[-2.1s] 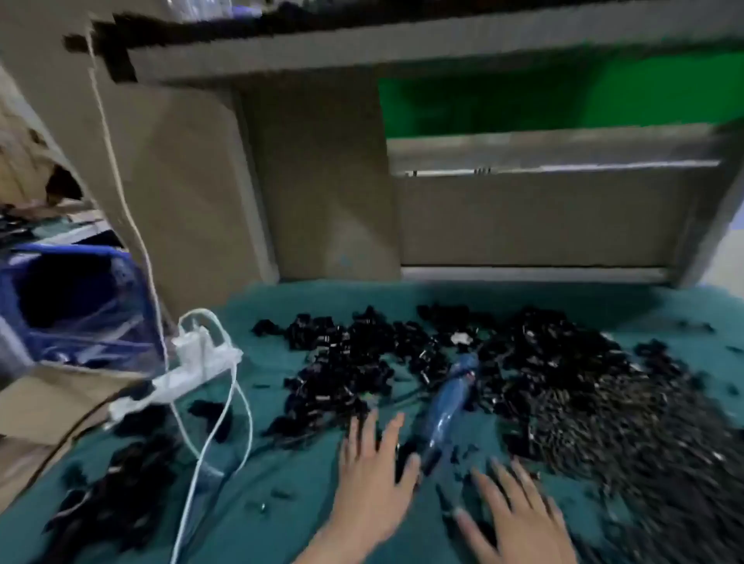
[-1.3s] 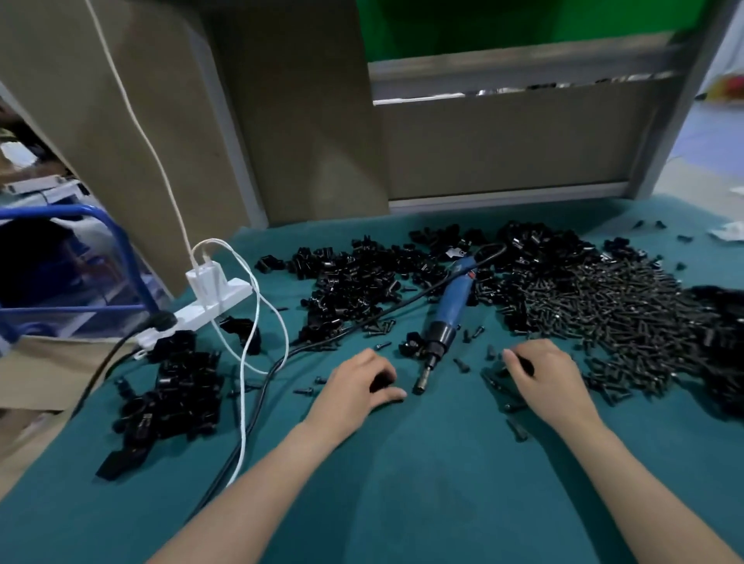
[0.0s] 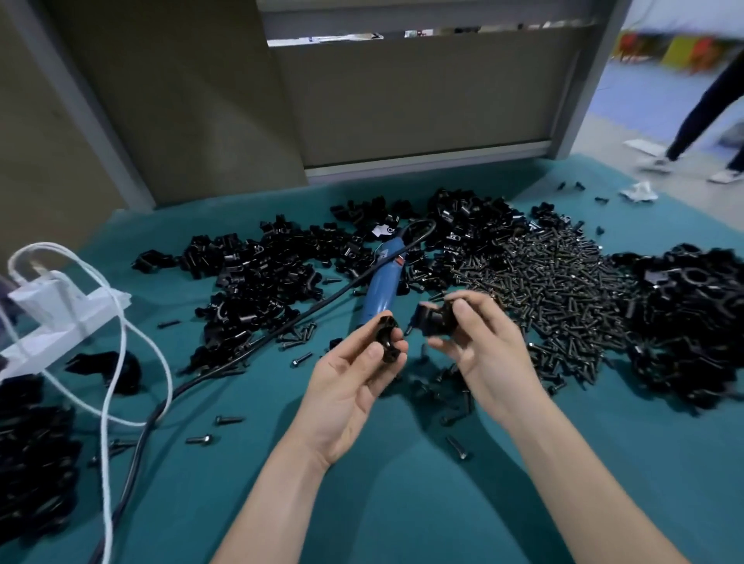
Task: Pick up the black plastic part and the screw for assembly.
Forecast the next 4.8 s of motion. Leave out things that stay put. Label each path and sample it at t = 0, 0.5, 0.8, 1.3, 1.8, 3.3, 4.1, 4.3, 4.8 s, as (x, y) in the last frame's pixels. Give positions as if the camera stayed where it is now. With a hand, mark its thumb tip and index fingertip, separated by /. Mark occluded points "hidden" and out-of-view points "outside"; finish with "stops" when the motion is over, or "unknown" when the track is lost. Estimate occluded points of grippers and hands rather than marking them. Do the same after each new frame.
black plastic clamp body: (435, 319) (426, 336) (424, 333) (432, 324) (422, 335) (409, 362) (422, 389) stops
small black plastic clamp piece: (387, 338) (358, 349) (326, 383) (326, 383) hidden hidden hidden hidden hidden
small black plastic clamp piece: hidden hidden (335, 355) (335, 355) (340, 350) (400, 346) (405, 390) (401, 393) (399, 395)
left hand: (382, 350)/(394, 321) (355, 356)/(372, 329) (297, 368)/(315, 342) (270, 284)/(272, 295) (344, 346)/(359, 315) (397, 338)/(412, 320) (421, 411)/(421, 369) (419, 416)/(415, 382) (421, 416)/(414, 383)
right hand: (454, 303)/(447, 302) (442, 334)/(439, 323) (439, 328)/(437, 323) (447, 315)/(439, 313) (435, 327)/(426, 323) (416, 347)/(393, 342) (415, 374)/(391, 368) (410, 368)/(405, 374) (422, 400)/(415, 378)

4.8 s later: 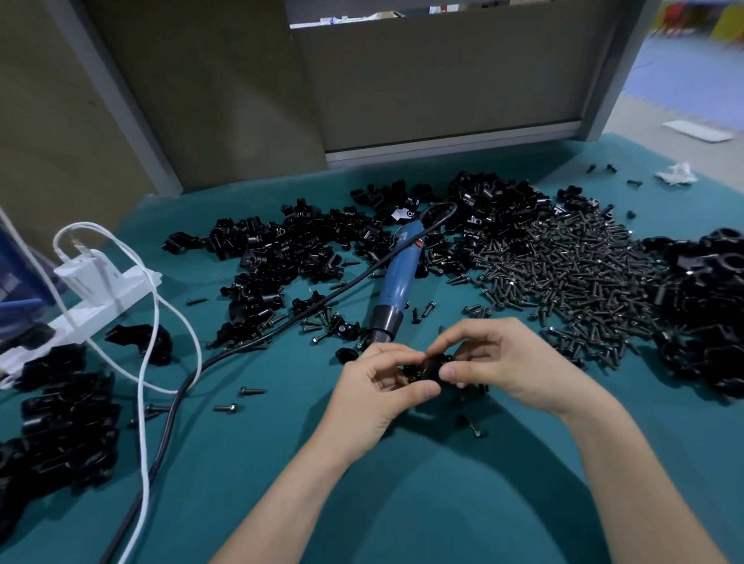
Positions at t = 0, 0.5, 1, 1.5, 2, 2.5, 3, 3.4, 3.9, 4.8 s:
black plastic clamp body: (434, 370) (435, 358) (434, 362) (432, 361) (431, 362) (434, 364) (426, 366) (423, 365) (433, 363) (385, 349)
small black plastic clamp piece: (415, 371) (421, 357) (419, 358) (417, 358) (416, 359) (420, 360) (412, 360) (410, 359) (417, 361) hidden
dark metal screw: hidden hidden hidden hidden hidden (539, 303) (422, 346) hidden hidden (386, 331)
left hand: (436, 393)/(431, 361) (434, 384)/(423, 333) (433, 383)/(427, 346) (433, 378)/(423, 353) (429, 380)/(424, 358) (430, 379)/(426, 358) (430, 377)/(429, 361) (428, 377)/(433, 358) (431, 379)/(428, 344) (384, 334)/(397, 313)
right hand: (439, 376)/(431, 355) (442, 359)/(428, 331) (443, 369)/(431, 346) (484, 337)/(475, 312) (473, 368)/(477, 365) (542, 313)/(538, 308) (419, 349)/(421, 342) (420, 350)/(423, 354) (436, 375)/(422, 353) (396, 355)/(386, 330)

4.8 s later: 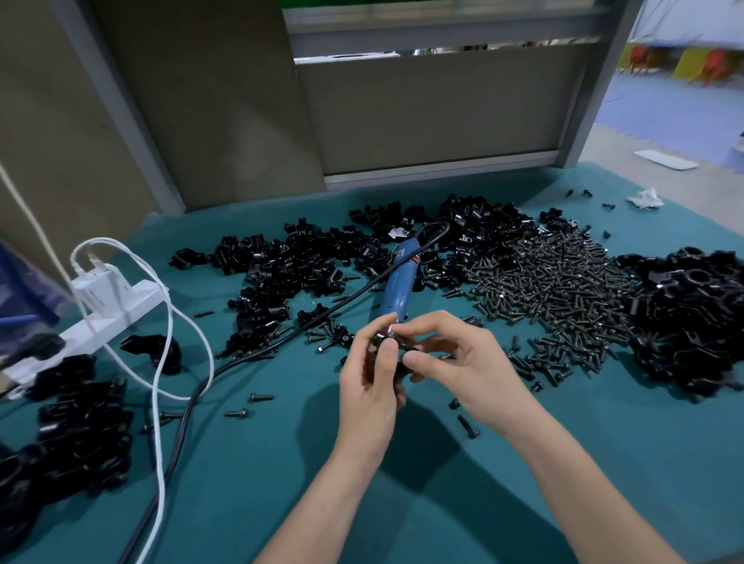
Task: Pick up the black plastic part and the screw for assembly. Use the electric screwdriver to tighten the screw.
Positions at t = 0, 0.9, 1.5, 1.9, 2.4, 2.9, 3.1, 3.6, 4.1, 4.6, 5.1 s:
blue electric screwdriver: (399, 288) (415, 280) (443, 269) (429, 279) (430, 279) (428, 279) (427, 278) (431, 308) (412, 302) stops
black plastic clamp body: (392, 351) (334, 359) (338, 363) (335, 368) (328, 363) (332, 364) (330, 361) (316, 352) (323, 349) (328, 350) (343, 354)
dark metal screw: (392, 335) (369, 350) (356, 358) (349, 362) (344, 358) (346, 356) (344, 356) (325, 345) (334, 341) hidden hidden
left hand: (392, 337)/(402, 319) (330, 323)/(343, 330) (367, 370)/(358, 369) (359, 374)/(348, 382) (351, 367)/(339, 376) (358, 366)/(345, 375) (357, 364)/(341, 374) (346, 348)/(340, 348) (354, 346)/(349, 349) (356, 334)/(364, 345) (377, 354)/(375, 348)
right hand: (401, 357)/(393, 334) (393, 269)/(405, 264) (442, 229)/(448, 240) (428, 249)/(437, 259) (433, 245)/(442, 256) (433, 246)/(441, 257) (432, 246)/(440, 256) (424, 270)/(430, 279) (398, 278)/(400, 280) (341, 365)/(329, 335) (379, 334)/(370, 326)

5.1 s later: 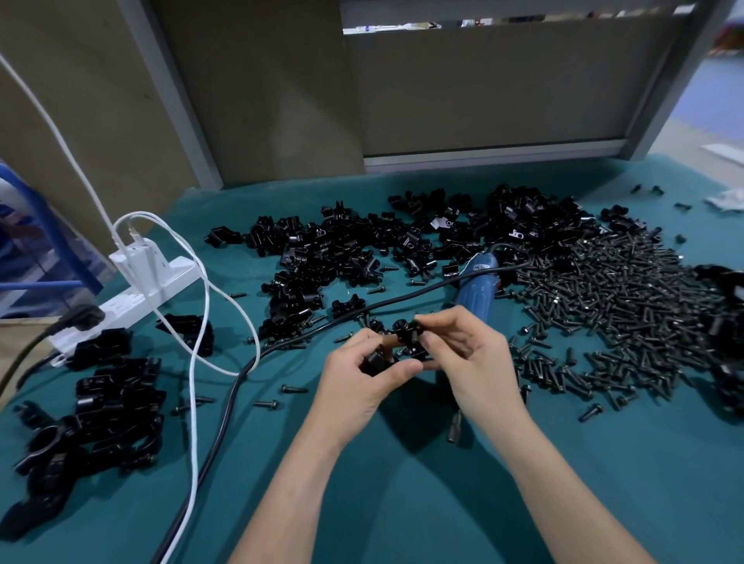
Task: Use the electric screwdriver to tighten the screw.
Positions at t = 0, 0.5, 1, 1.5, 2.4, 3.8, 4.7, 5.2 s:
blue electric screwdriver: (474, 302) (474, 302) (474, 302) (474, 302) (474, 302) (473, 307) (499, 304) (499, 305)
black plastic clamp body: (384, 356) (389, 353) (385, 349) (381, 348) (378, 351) (369, 376) stops
left hand: (422, 361)/(419, 353) (411, 345)/(406, 364) (404, 346)/(400, 358) (402, 343)/(398, 352) (402, 342)/(400, 326) (383, 347)/(393, 349) (400, 371)/(394, 376) (402, 379)/(390, 378)
right hand: (423, 336)/(415, 328) (418, 346)/(412, 328) (409, 349)/(397, 334) (404, 349)/(404, 340) (396, 359)/(397, 328) (480, 266)/(464, 277) (513, 266)/(498, 266) (505, 268)/(499, 270)

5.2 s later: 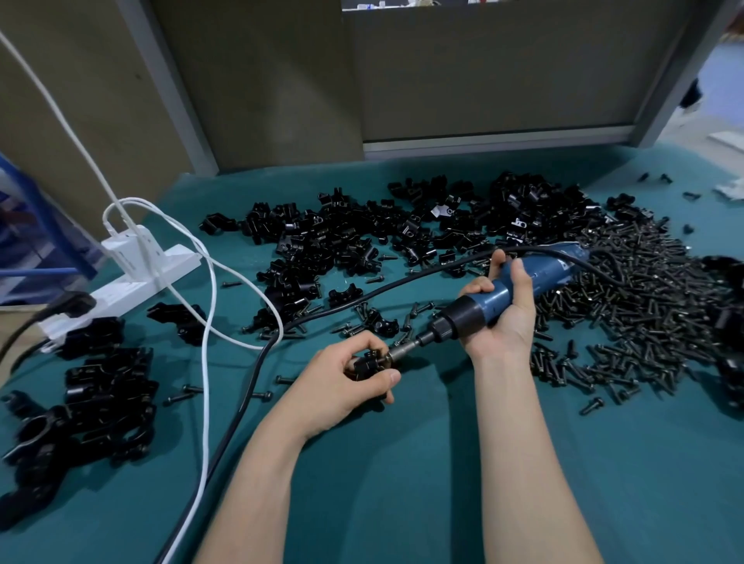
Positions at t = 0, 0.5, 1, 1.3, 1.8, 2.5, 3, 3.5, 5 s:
blue electric screwdriver: (500, 295) (499, 296) (496, 297) (495, 296) (494, 297) (507, 300) (485, 302) (415, 313) (419, 326)
black plastic clamp body: (369, 369) (370, 367) (371, 367) (370, 367) (370, 368) (382, 378) (332, 348) (325, 342) (341, 348)
left hand: (399, 371)/(387, 369) (404, 370)/(389, 369) (402, 370)/(389, 370) (404, 369)/(388, 369) (404, 369)/(391, 370) (407, 359)/(398, 373) (338, 320)/(358, 334) (325, 314)/(355, 312) (351, 322)/(356, 327)
right hand: (507, 257)/(501, 260) (499, 261)/(499, 262) (501, 262)/(498, 261) (499, 261)/(495, 259) (501, 262)/(500, 259) (515, 267)/(505, 268) (482, 264)/(479, 276) (407, 284)/(426, 290) (493, 278)/(508, 282)

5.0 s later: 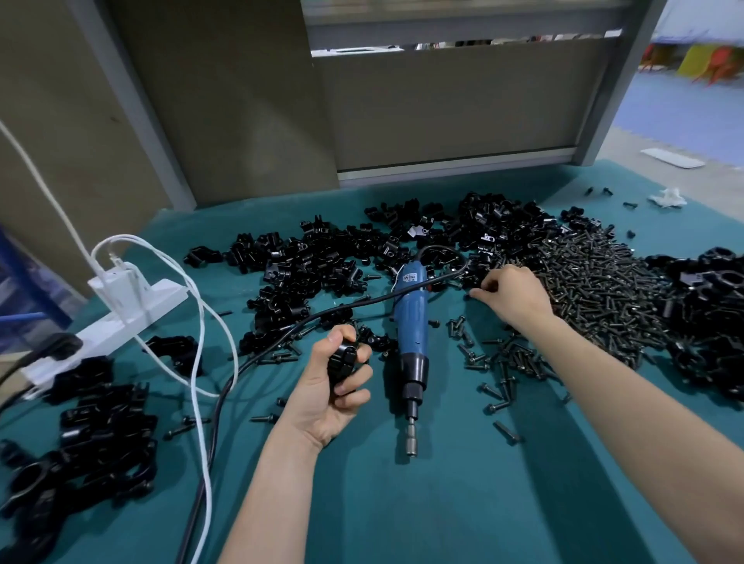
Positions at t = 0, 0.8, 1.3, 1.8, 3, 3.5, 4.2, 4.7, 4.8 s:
blue electric screwdriver: (412, 335) (412, 335) (412, 335) (412, 335) (412, 335) (412, 335) (412, 335) (413, 333) (433, 314)
black plastic clamp body: (343, 362) (345, 364) (350, 364) (351, 359) (349, 362) (375, 341) (326, 344) stops
dark metal screw: hidden (454, 305) (450, 289) (365, 341) (355, 349) hidden hidden (335, 325) (338, 328)
left hand: (351, 336)/(353, 341) (349, 333)/(358, 342) (352, 332)/(362, 341) (347, 327)/(364, 338) (350, 326)/(376, 343) (380, 358)/(388, 314) (342, 349)/(335, 313) (343, 330)/(335, 313) (348, 333)/(342, 316)
right hand: (470, 289)/(484, 291) (446, 309)/(454, 305) (449, 299)/(446, 289) (366, 335)/(371, 328) (343, 378)/(347, 338) (373, 346)/(383, 321) (319, 352)/(324, 320) (394, 314)/(418, 322) (412, 293)/(418, 306)

